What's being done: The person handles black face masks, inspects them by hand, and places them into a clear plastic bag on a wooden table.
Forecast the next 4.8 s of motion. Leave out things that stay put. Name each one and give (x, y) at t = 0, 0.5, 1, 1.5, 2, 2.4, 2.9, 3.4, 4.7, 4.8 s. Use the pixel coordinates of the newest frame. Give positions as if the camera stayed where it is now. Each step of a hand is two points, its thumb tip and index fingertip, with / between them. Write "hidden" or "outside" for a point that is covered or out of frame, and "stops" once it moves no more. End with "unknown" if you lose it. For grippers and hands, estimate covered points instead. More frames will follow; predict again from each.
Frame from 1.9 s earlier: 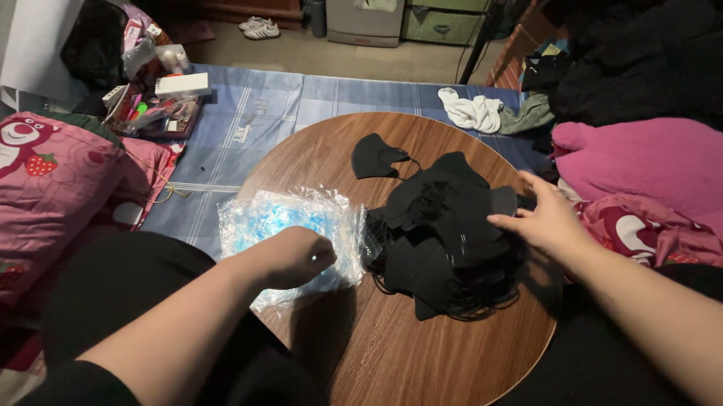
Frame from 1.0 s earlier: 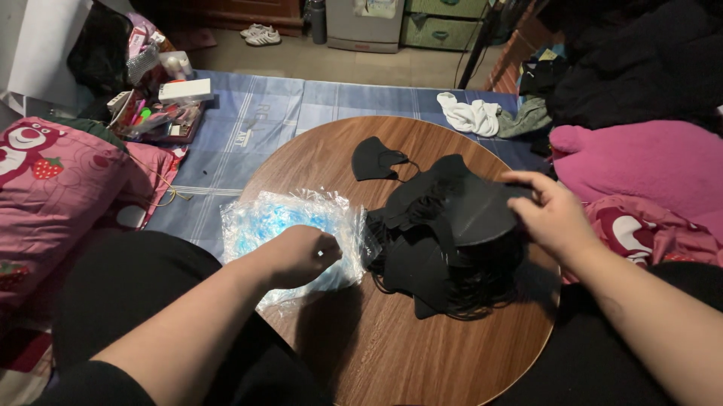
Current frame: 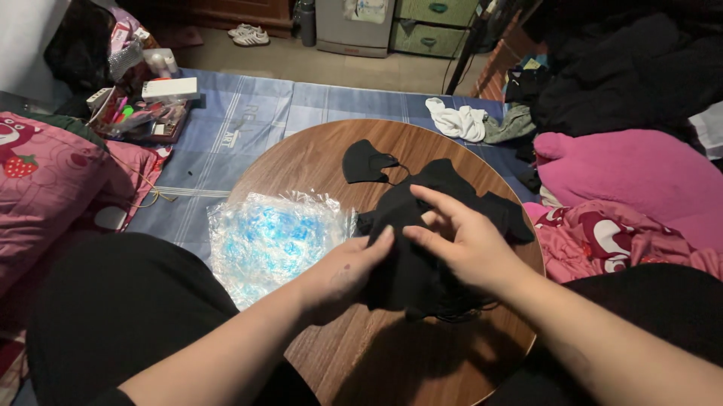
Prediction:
black face mask: (398, 250) (378, 231) (374, 234) (374, 234) (371, 233) hidden hidden hidden hidden hidden
black face mask: hidden hidden (471, 229) (492, 221) (416, 236) (403, 246) (399, 247) (394, 244) (387, 250) (388, 251)
left hand: (393, 226)/(401, 262) (364, 201)/(374, 226) (361, 206)/(369, 230) (360, 208)/(371, 236) (373, 211)/(382, 238) (379, 201)/(398, 236) (402, 239)/(407, 261) (394, 230)/(399, 253) (386, 235)/(383, 262) (386, 235)/(382, 262)
right hand: (409, 238)/(413, 193) (445, 233)/(447, 223) (485, 229)/(505, 211) (517, 199)/(496, 168) (437, 222)/(435, 203) (406, 234)/(409, 200) (407, 228)/(408, 206) (406, 232)/(412, 213) (487, 233)/(507, 208) (486, 234)/(506, 211)

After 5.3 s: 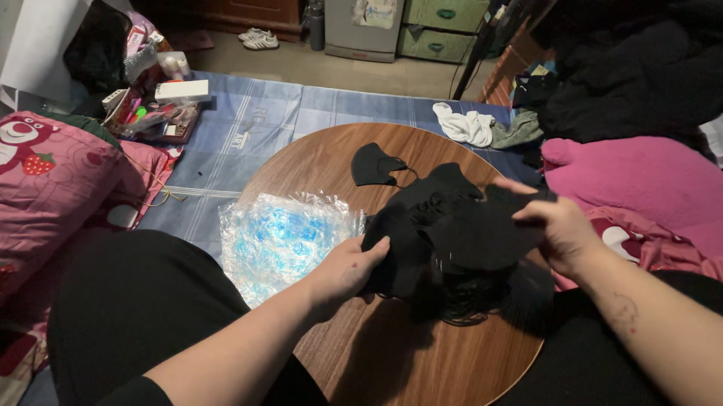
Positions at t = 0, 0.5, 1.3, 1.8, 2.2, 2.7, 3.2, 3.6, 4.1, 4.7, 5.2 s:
black face mask: (486, 231) (491, 219) (403, 240) (403, 243) (404, 244) (395, 244) (398, 253) (395, 243) (390, 242) stops
black face mask: (515, 221) (515, 221) (515, 221) (515, 221) (515, 221) (515, 221) (515, 221) (515, 221) (514, 218) (524, 171) (483, 146)
left hand: (391, 237)/(391, 262) (388, 238)/(392, 259) (360, 192)/(395, 224) (401, 224)/(407, 234) (401, 224)/(407, 236) (403, 223)/(406, 239) (407, 228)/(406, 252) (388, 222)/(395, 249) (386, 220)/(392, 249) (386, 222)/(391, 251) (378, 223)/(387, 252)
right hand: (515, 218)/(502, 181) (521, 171)/(507, 198) (412, 224)/(416, 202) (413, 225)/(414, 200) (417, 222)/(419, 207) (410, 235)/(409, 196) (395, 226)/(388, 197) (522, 202)/(519, 194) (535, 272)/(523, 240) (536, 221)/(544, 193) (492, 184)/(508, 138)

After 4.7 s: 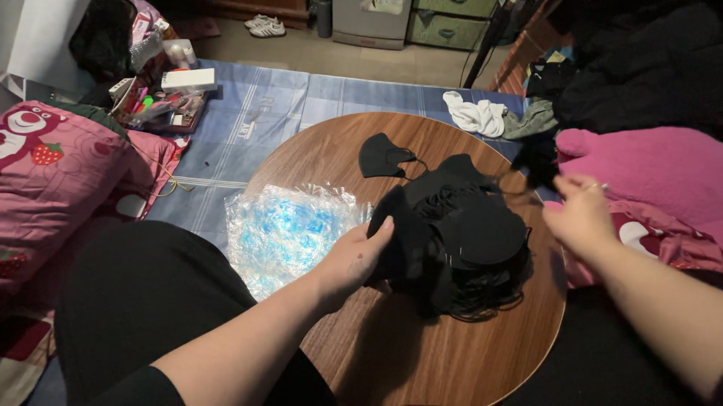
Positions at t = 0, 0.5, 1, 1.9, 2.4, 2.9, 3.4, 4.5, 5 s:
black face mask: (399, 235) (394, 234) (380, 228) hidden hidden hidden hidden hidden hidden
black face mask: (537, 161) (497, 133) (438, 195) (415, 245) (413, 241) (400, 236) (402, 254) (388, 229) (389, 233)
left hand: (393, 214)/(398, 243) (385, 214)/(394, 244) (376, 205)/(382, 232) (417, 218)/(420, 248) (408, 208)/(412, 241) (410, 216)/(410, 249) (408, 224)/(408, 261) (375, 195)/(390, 237) (375, 201)/(387, 242)
right hand: (547, 213)/(555, 184) (503, 175)/(521, 127) (473, 149)/(475, 129) (407, 202)/(418, 182) (416, 210)/(422, 195) (408, 216)/(405, 184) (392, 213)/(385, 191) (486, 210)/(497, 191) (490, 236)/(517, 209)

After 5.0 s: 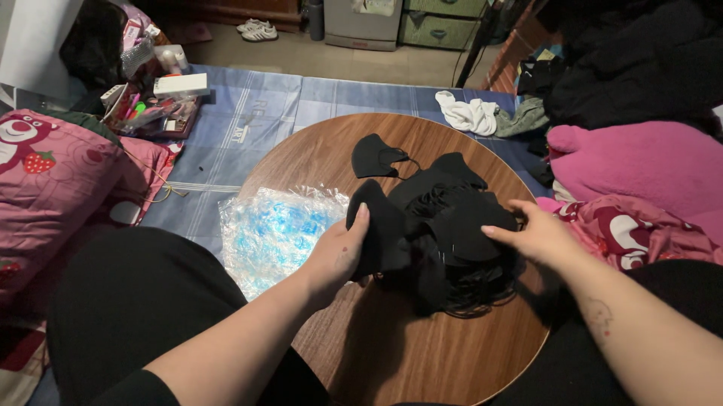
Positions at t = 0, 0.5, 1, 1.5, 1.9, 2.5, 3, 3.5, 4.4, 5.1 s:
black face mask: (380, 229) (380, 230) (380, 230) (380, 227) (379, 227) (362, 221) hidden hidden hidden hidden
black face mask: (479, 226) (478, 227) (474, 228) (482, 216) (506, 191) (416, 208) (404, 230) (405, 233) (397, 235) (373, 206)
left hand: (368, 199)/(382, 239) (368, 201)/(381, 239) (365, 201)/(377, 235) (373, 201)/(381, 234) (362, 203)/(381, 234) (369, 198)/(377, 232) (359, 166)/(402, 213) (405, 217)/(405, 242) (417, 236)/(405, 247) (374, 181)/(383, 215)
right hand: (485, 231)/(512, 204) (488, 233)/(511, 216) (492, 241)/(514, 235) (509, 208)/(515, 212) (547, 191)/(534, 170) (443, 200)/(443, 196) (413, 207)/(421, 196) (412, 212)/(421, 193) (393, 210)/(387, 175) (436, 214)/(438, 192)

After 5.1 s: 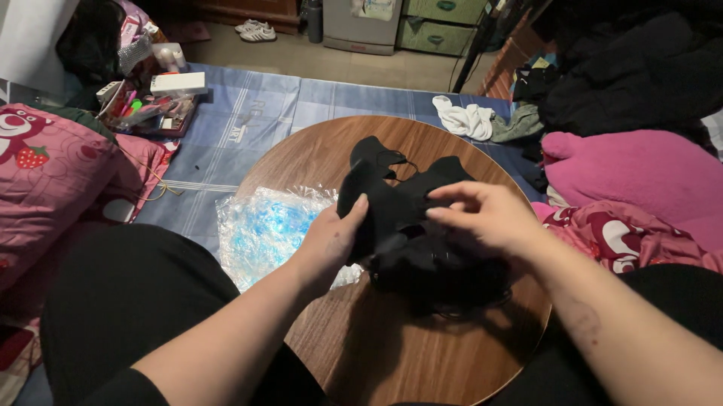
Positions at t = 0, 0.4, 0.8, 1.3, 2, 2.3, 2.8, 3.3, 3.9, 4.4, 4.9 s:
black face mask: (371, 211) (371, 217) (374, 219) (376, 223) (376, 222) (385, 220) hidden hidden hidden hidden hidden
black face mask: hidden (469, 230) (478, 231) (470, 230) (449, 207) (436, 220) (426, 234) (425, 234) (424, 235) (423, 247) (409, 243)
left hand: (373, 186)/(380, 219) (368, 195)/(373, 225) (370, 202)/(371, 230) (373, 207)/(372, 231) (373, 211)/(373, 230) (372, 235)/(381, 221) (376, 243)/(389, 215) (379, 244)/(392, 213) (382, 241)/(392, 213) (406, 210)/(417, 236) (413, 215)/(419, 239)
right hand: (433, 220)/(435, 197) (483, 230)/(496, 209) (484, 246)/(521, 216) (483, 245)/(513, 212) (481, 213)/(472, 194) (462, 221)/(459, 210) (447, 232)/(440, 223) (444, 234)/(440, 229) (442, 234)/(439, 228) (433, 219)/(441, 213) (419, 225)/(432, 220)

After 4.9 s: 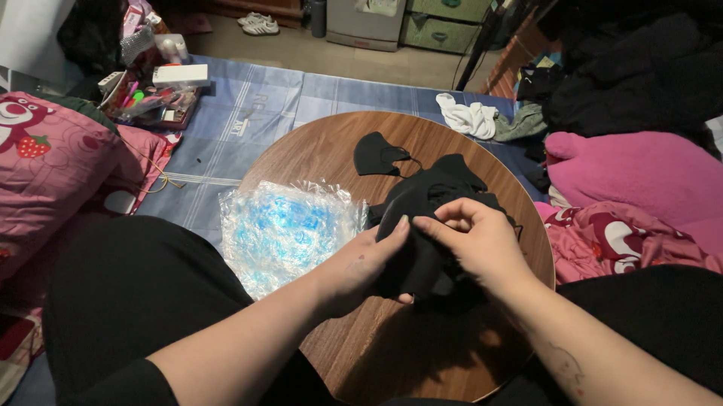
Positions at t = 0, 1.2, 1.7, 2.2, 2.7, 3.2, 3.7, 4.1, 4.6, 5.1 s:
black face mask: (411, 242) (388, 226) (387, 230) (388, 230) (387, 230) (386, 231) (387, 228) hidden hidden hidden
black face mask: hidden hidden (474, 229) (472, 230) (473, 231) (483, 236) (487, 224) (419, 247) (416, 248) (413, 250)
left hand: (416, 215)/(421, 239) (381, 198)/(391, 233) (380, 202)/(386, 235) (382, 205)/(387, 237) (379, 207)/(385, 239) (379, 208)/(388, 238) (381, 206)/(395, 237) (407, 205)/(413, 248) (384, 190)/(406, 235) (421, 225)/(417, 252)
right hand: (421, 225)/(434, 220) (462, 219)/(465, 199) (485, 244)/(514, 223) (484, 248)/(506, 228) (490, 240)/(512, 233) (524, 214)/(510, 195) (508, 184)/(494, 212) (432, 236)/(446, 203) (426, 231)/(433, 208) (422, 234)/(429, 211)

